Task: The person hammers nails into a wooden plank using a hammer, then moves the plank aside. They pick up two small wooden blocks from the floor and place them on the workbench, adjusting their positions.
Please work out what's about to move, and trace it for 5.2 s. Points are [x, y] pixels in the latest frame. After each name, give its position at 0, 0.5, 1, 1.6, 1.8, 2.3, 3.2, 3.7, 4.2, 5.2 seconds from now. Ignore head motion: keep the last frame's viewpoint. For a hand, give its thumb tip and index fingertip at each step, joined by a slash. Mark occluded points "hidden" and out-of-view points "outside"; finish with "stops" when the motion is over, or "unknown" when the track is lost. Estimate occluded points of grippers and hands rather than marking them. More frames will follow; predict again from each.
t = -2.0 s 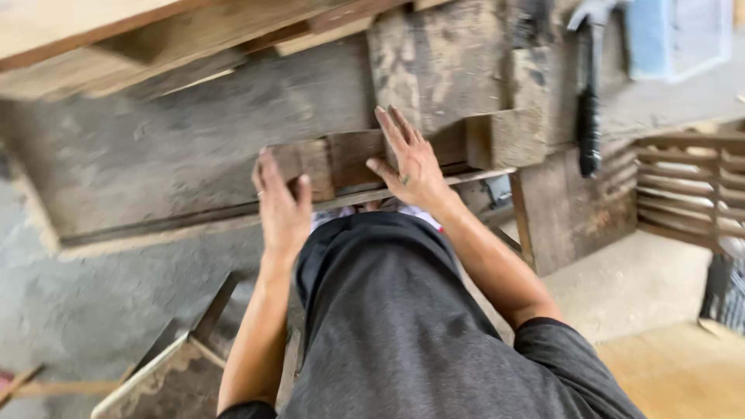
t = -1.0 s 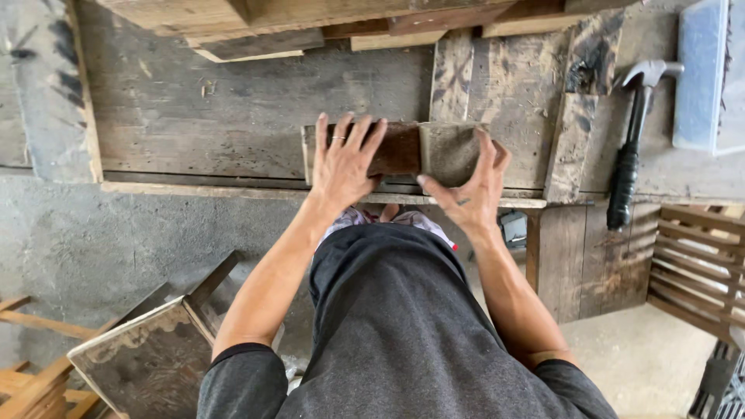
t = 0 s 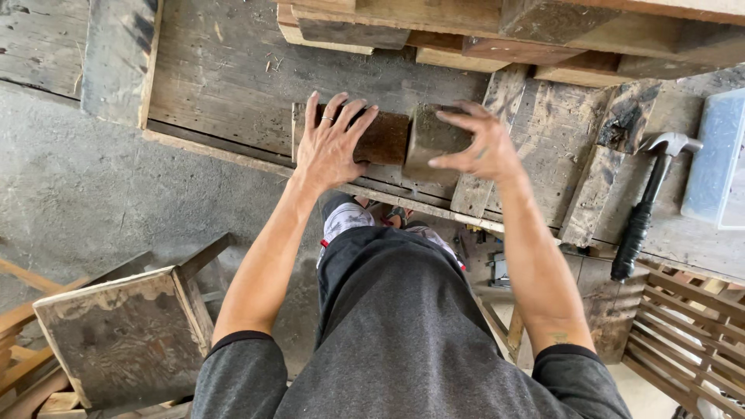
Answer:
rough dark brown wooden block: [380, 137] [380, 137] [378, 137] [378, 135] [378, 135] [379, 137] [379, 134] [379, 140] [379, 148] [365, 156]
grey-tan wooden block: [438, 143] [438, 136] [434, 136] [433, 136] [433, 136] [436, 136] [436, 136] [437, 131] [433, 154] [517, 201]
left hand: [361, 171]/[373, 107] [362, 169]/[372, 107] [359, 170]/[368, 100] [323, 170]/[310, 91] [319, 172]/[309, 92] [321, 166]/[312, 89] [325, 167]/[311, 87] [325, 174]/[316, 97] [331, 176]/[313, 99] [335, 188]/[349, 124]
right hand: [435, 168]/[443, 113] [426, 152]/[461, 97] [422, 156]/[460, 99] [402, 187]/[412, 102] [393, 185]/[402, 106] [384, 126]/[379, 99] [386, 118]/[382, 104] [428, 172]/[459, 96] [425, 192]/[457, 125] [495, 225]/[534, 165]

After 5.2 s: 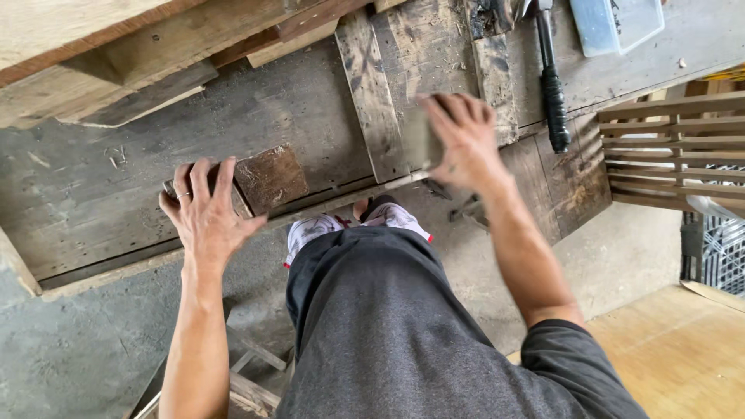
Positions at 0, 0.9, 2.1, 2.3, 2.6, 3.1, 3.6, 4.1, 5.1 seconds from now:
pale wooden block with a crack and knot: [212, 200] [286, 170] [337, 153] [355, 147] [354, 148] [265, 170] [257, 163] [266, 165] [258, 173]
rough dark brown wooden block: [270, 178] [340, 130] [282, 167] [302, 161] [302, 161] [212, 185] [212, 178] stops
grey-tan wooden block: [431, 134] [464, 118] [457, 119] [462, 115] [446, 123] [326, 149] [320, 130] [330, 131] [326, 135]
left hand: [264, 222]/[232, 159] [336, 178]/[295, 111] [284, 200]/[240, 138] [304, 196]/[263, 137] [302, 196]/[259, 136] [230, 213]/[165, 159] [225, 210]/[151, 159] [231, 209]/[166, 152] [219, 227]/[130, 165]
right hand: [425, 167]/[422, 95] [455, 155]/[455, 83] [449, 152]/[458, 83] [452, 149]/[460, 82] [441, 156]/[448, 86] [321, 187]/[298, 122] [319, 187]/[282, 108] [324, 164]/[283, 109] [343, 187]/[326, 78]

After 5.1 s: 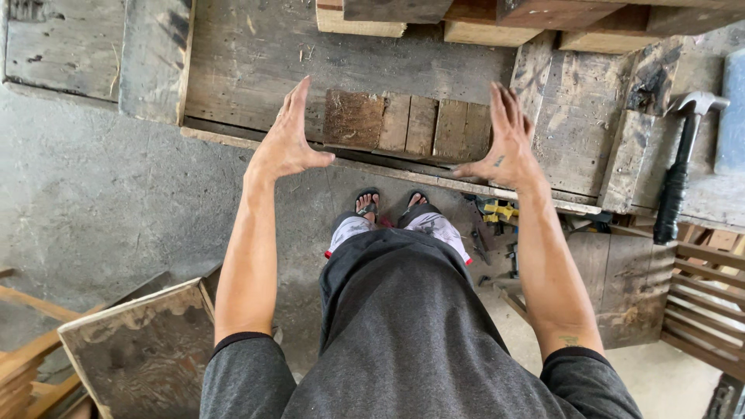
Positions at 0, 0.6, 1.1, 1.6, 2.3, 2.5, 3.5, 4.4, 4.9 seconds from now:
pale wooden block with a crack and knot: [409, 125] [409, 125] [409, 125] [409, 125] [409, 125] [409, 125] [480, 156] [451, 150] [463, 142]
rough dark brown wooden block: [353, 119] [348, 116] [343, 111] [341, 117] [319, 120] [290, 117] [334, 121] stops
grey-tan wooden block: [462, 130] [454, 129] [510, 140] [612, 178] [604, 183] stops
left hand: [331, 161]/[303, 73] [346, 157]/[319, 72] [356, 163]/[370, 82] [356, 166]/[365, 88] [334, 155]/[342, 85] [302, 162]/[313, 82] [347, 158]/[337, 92] [418, 187]/[432, 106] [449, 180]/[437, 109]
right hand: [449, 182]/[491, 84] [437, 181]/[473, 94] [498, 183]/[554, 119] [590, 212]/[644, 154] [539, 200]/[625, 140] [428, 192]/[473, 118] [463, 206]/[522, 141] [497, 209]/[515, 193] [461, 220]/[477, 202]

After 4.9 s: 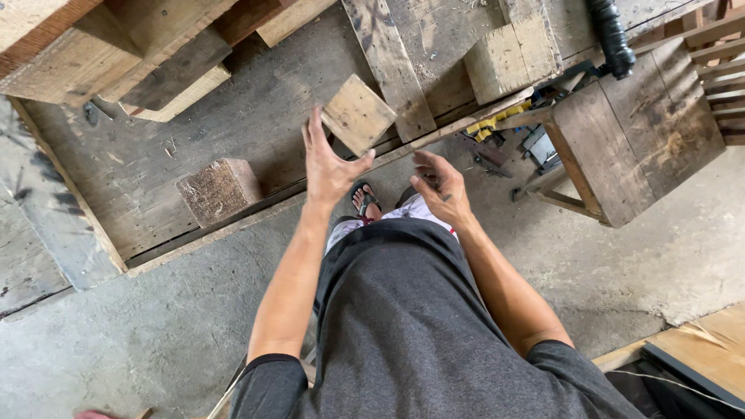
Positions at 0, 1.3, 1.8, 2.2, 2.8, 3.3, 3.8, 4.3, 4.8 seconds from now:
pale wooden block with a crack and knot: [357, 115] [368, 115] [385, 126] [368, 128] stops
rough dark brown wooden block: [219, 192] [219, 192] [219, 192] [219, 192] [244, 196] [240, 194] [241, 196] [234, 189] [234, 189]
left hand: [374, 155]/[316, 103] [367, 163]/[341, 89] [380, 170]/[361, 102] [359, 191]/[311, 138] [237, 184]/[231, 175] [252, 232]/[198, 178] [255, 228]/[203, 179] [228, 234]/[151, 182] [447, 170]/[446, 153]
right hand: [413, 179]/[418, 153] [431, 185]/[434, 163] [418, 177]/[419, 153] [452, 155]/[455, 132] [442, 175]/[444, 153] [453, 194]/[454, 176] [443, 195]/[443, 176] [462, 200]/[468, 186] [528, 188]/[529, 189]

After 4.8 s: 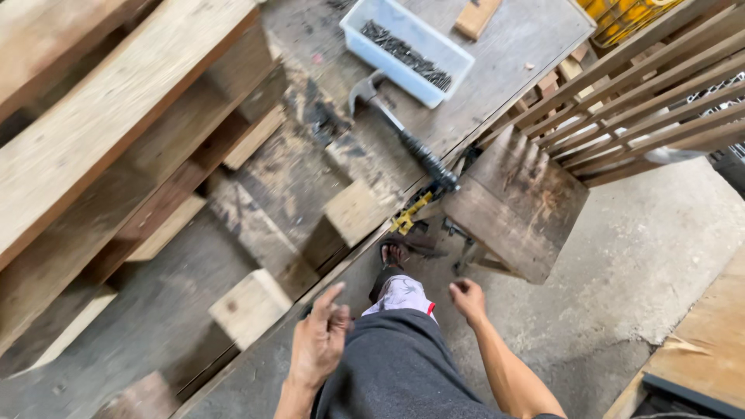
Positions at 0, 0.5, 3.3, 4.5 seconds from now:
reddish-brown wooden block: hidden hidden outside [154, 400]
left hand: [344, 311]/[340, 293] [379, 272]/[372, 252] outside outside/[126, 407]
right hand: [447, 278]/[448, 278] [431, 94]/[425, 85] [377, 273]/[382, 268] [222, 376]/[217, 352]

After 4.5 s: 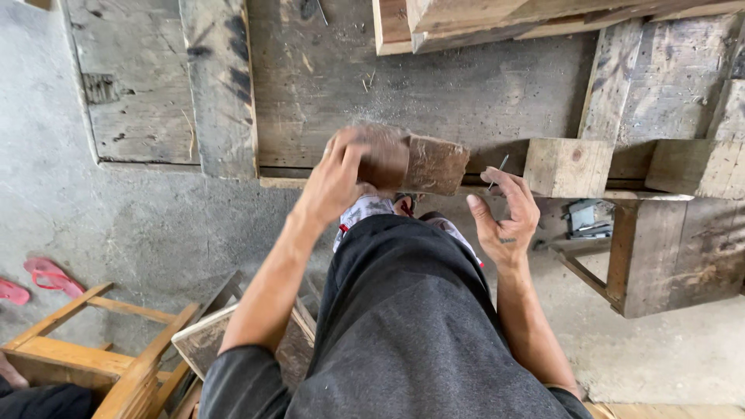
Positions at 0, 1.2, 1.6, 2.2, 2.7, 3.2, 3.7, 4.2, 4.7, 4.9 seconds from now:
pale wooden block with a crack and knot: [568, 168] [568, 168] [568, 168] [557, 165] [557, 162] [550, 157] [545, 155] [532, 150] stops
rough dark brown wooden block: [435, 165] [492, 168] [474, 102] stops
reddish-brown wooden block: [377, 157] [420, 162] [428, 182] [500, 162] [501, 156] [484, 154] [474, 149] [460, 149] [461, 169] [463, 142]
metal nail: [498, 172] hidden hidden [595, 173] [587, 174] [578, 169] [575, 164] hidden hidden hidden
left hand: [369, 183]/[361, 144] [405, 192]/[404, 132] [417, 209]/[417, 148] [480, 191]/[496, 130] [479, 189]/[489, 118] [463, 187]/[474, 119] [452, 182]/[462, 112] [440, 178]/[447, 118] [437, 206]/[445, 136] [441, 184]/[447, 113]
right hand: [475, 196]/[492, 175] [465, 186]/[519, 159] [499, 152]/[541, 126] [557, 179]/[581, 166] [565, 177]/[593, 168] [534, 172]/[569, 160] [524, 170]/[561, 155] [518, 165]/[552, 147] stops

